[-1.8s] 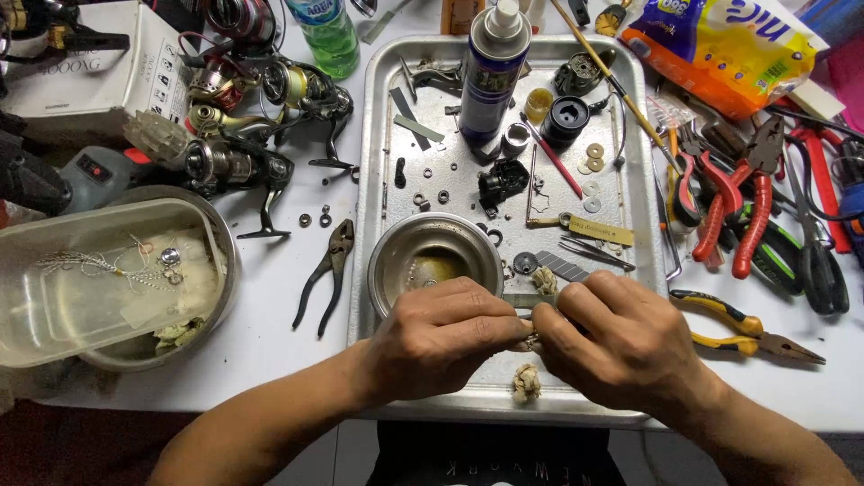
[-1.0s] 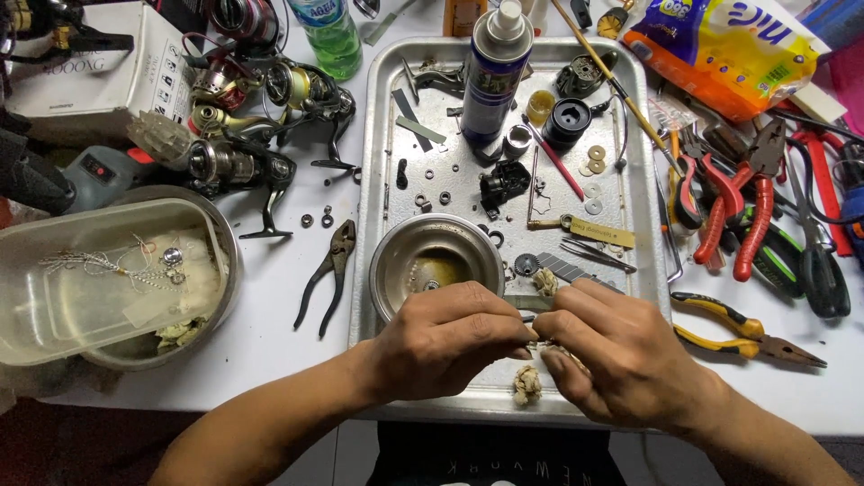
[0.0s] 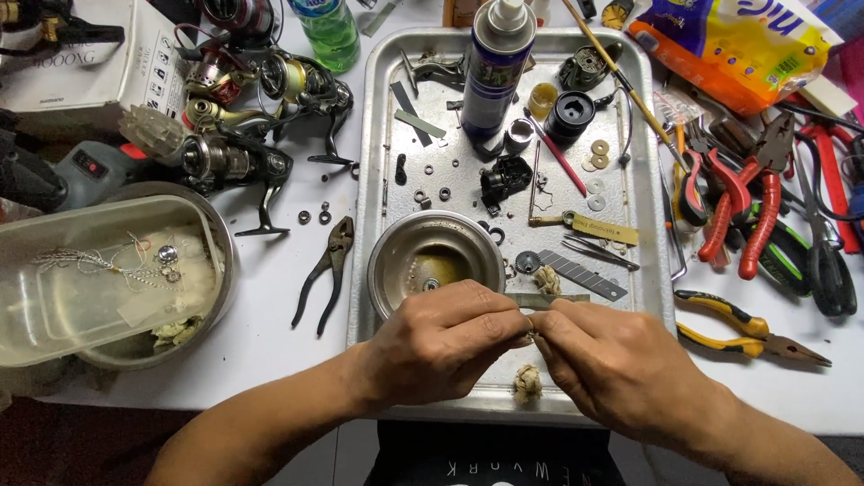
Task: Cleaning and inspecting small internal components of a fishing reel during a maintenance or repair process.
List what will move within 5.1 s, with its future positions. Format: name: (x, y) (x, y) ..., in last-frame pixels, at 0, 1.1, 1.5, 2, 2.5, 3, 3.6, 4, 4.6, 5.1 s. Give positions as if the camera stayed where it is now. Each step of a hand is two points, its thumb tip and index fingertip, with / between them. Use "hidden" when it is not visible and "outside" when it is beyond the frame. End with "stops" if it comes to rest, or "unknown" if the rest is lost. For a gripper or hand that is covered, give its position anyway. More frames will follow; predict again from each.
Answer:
left hand: (528, 337)/(535, 316) (530, 335)/(537, 317) (527, 328)/(534, 316) (528, 334)/(536, 318) (529, 335)/(535, 316) (533, 335)/(537, 319) (530, 336)/(537, 320) (530, 340)/(531, 322) (531, 362)/(526, 340) (527, 353)/(526, 335)
right hand: (542, 346)/(539, 338) (545, 351)/(548, 347) (542, 351)/(546, 347) (545, 353)/(546, 345) (549, 354)/(535, 327) (548, 352)/(537, 331) (549, 356)/(552, 348) (558, 343)/(536, 335) (550, 355)/(544, 337) (546, 362)/(550, 321)

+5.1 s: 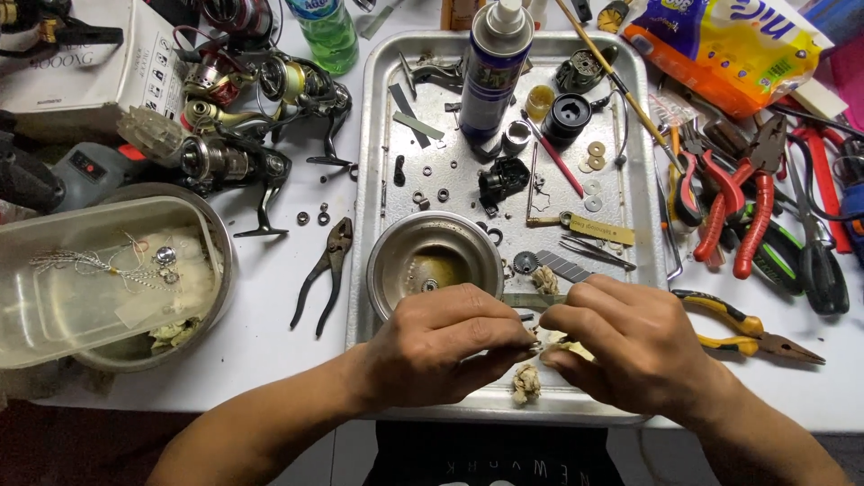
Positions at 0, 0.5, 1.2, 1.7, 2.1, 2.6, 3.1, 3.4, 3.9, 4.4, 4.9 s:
left hand: (527, 352)/(525, 334) (517, 342)/(529, 337) (510, 330)/(523, 337) (508, 334)/(526, 339) (508, 337)/(526, 341) (513, 342)/(526, 344) (513, 334)/(523, 340) (509, 332)/(520, 341) (517, 339)/(527, 342) (515, 347)/(527, 347) (512, 353)/(528, 347)
right hand: (545, 360)/(549, 320) (540, 352)/(557, 327) (535, 329)/(548, 323) (538, 330)/(550, 321) (531, 347)/(556, 322) (533, 341)/(561, 326) (547, 323)/(550, 322) (548, 328)/(542, 320) (533, 349)/(560, 321) (538, 337)/(557, 323) (540, 337)/(554, 324)

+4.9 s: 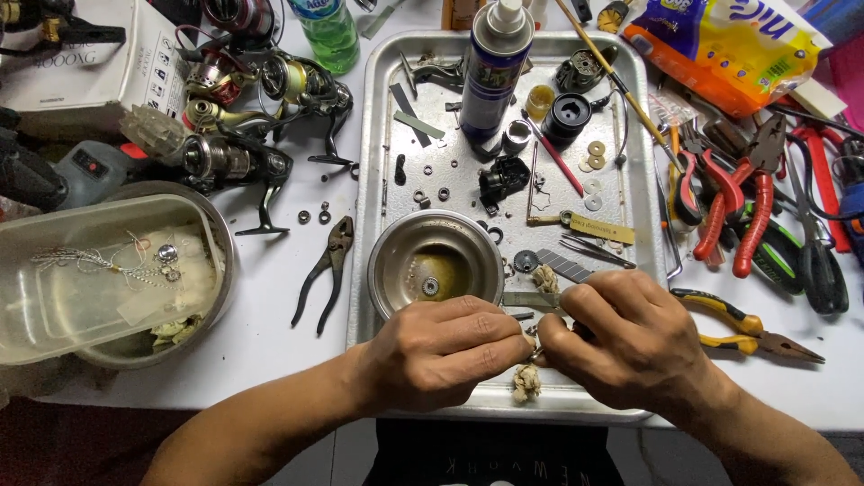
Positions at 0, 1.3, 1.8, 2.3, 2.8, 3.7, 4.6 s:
left hand: (512, 349)/(529, 344) (517, 356)/(529, 354) (519, 369)/(529, 358) (519, 362)/(522, 355) (522, 362)/(524, 354) (519, 340)/(526, 339) (516, 331)/(524, 331)
right hand: (540, 334)/(554, 322) (546, 346)/(557, 332) (543, 375)/(557, 331) (541, 350)/(558, 331) (543, 346)/(559, 327) (536, 334)/(553, 318) (535, 334)/(542, 319)

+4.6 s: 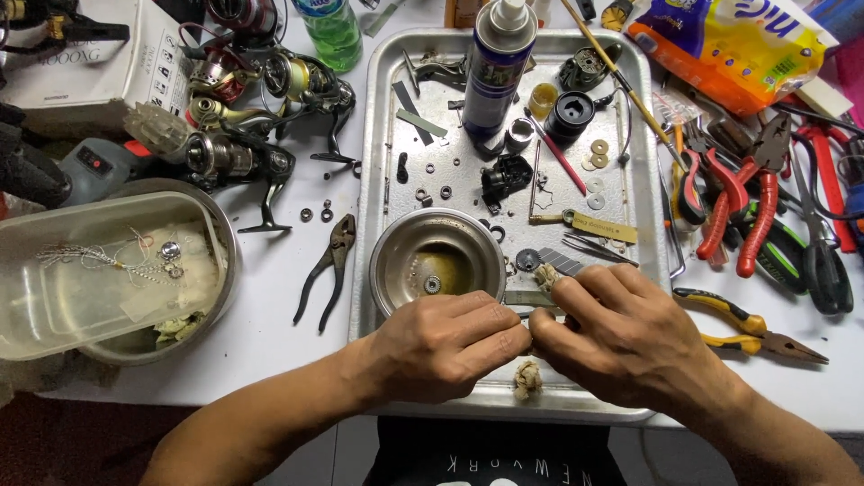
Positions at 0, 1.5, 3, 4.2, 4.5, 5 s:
small dark piece of sandpaper: hidden (542, 343) (542, 354) (543, 361) (544, 357) (545, 347)
left hand: (517, 329)/(526, 329) (526, 344)/(529, 327) (533, 346)/(539, 332) (534, 352)/(540, 343) (533, 353)/(540, 339) (516, 338)/(530, 322)
right hand: (537, 333)/(544, 318) (552, 343)/(535, 342) (544, 358)/(555, 364) (550, 367)/(569, 373) (555, 367)/(563, 366) (560, 342)/(539, 347)

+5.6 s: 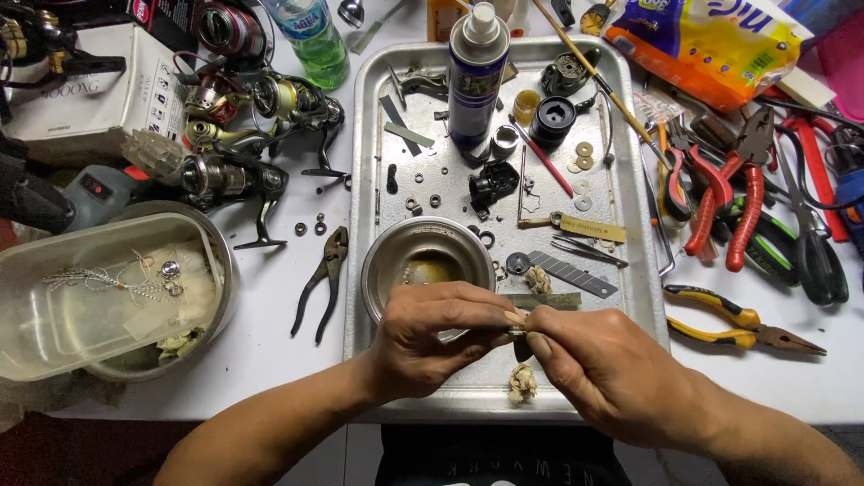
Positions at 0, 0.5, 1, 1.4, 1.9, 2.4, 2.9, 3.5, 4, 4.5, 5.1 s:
small metal pinion gear: (517, 332) (519, 339) (521, 343) (523, 346) (523, 345) (523, 347) (524, 348) (525, 350) (522, 341) (523, 347) (523, 348)
left hand: (505, 341)/(513, 321) (511, 346)/(517, 328) (509, 349)/(518, 329) (513, 351)/(522, 331) (513, 351)/(522, 332) (514, 352)/(520, 335) (515, 351)/(521, 334) (515, 353)/(521, 335) (516, 344)/(517, 334) (519, 360)/(515, 343) (519, 364)/(515, 339)
right hand: (533, 345)/(542, 359) (532, 347)/(552, 361) (534, 353)/(553, 367) (534, 356)/(544, 365) (534, 356)/(537, 362) (534, 358)/(533, 362) (535, 357)/(542, 365) (535, 360)/(541, 365) (540, 359)/(539, 338) stops

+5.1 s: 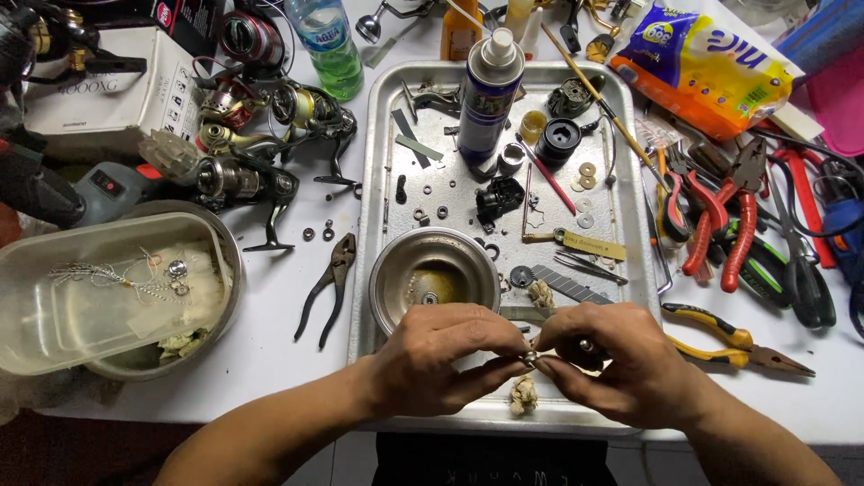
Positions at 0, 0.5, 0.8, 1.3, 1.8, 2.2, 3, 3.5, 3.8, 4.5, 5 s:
left hand: (527, 373)/(525, 348) (521, 357)/(525, 336) (520, 354)/(521, 335) (521, 349)/(526, 335) (517, 356)/(524, 343) (512, 358)/(521, 346) (502, 345)/(519, 347) stops
right hand: (543, 363)/(541, 345) (551, 359)/(528, 349) (542, 364)/(534, 358) (532, 357)/(537, 330) (533, 354)/(543, 335) (529, 362)/(551, 342) (539, 339)/(560, 343) (532, 346)/(546, 339) (532, 344)/(548, 339) (531, 338)/(563, 345) (536, 339)/(559, 342)

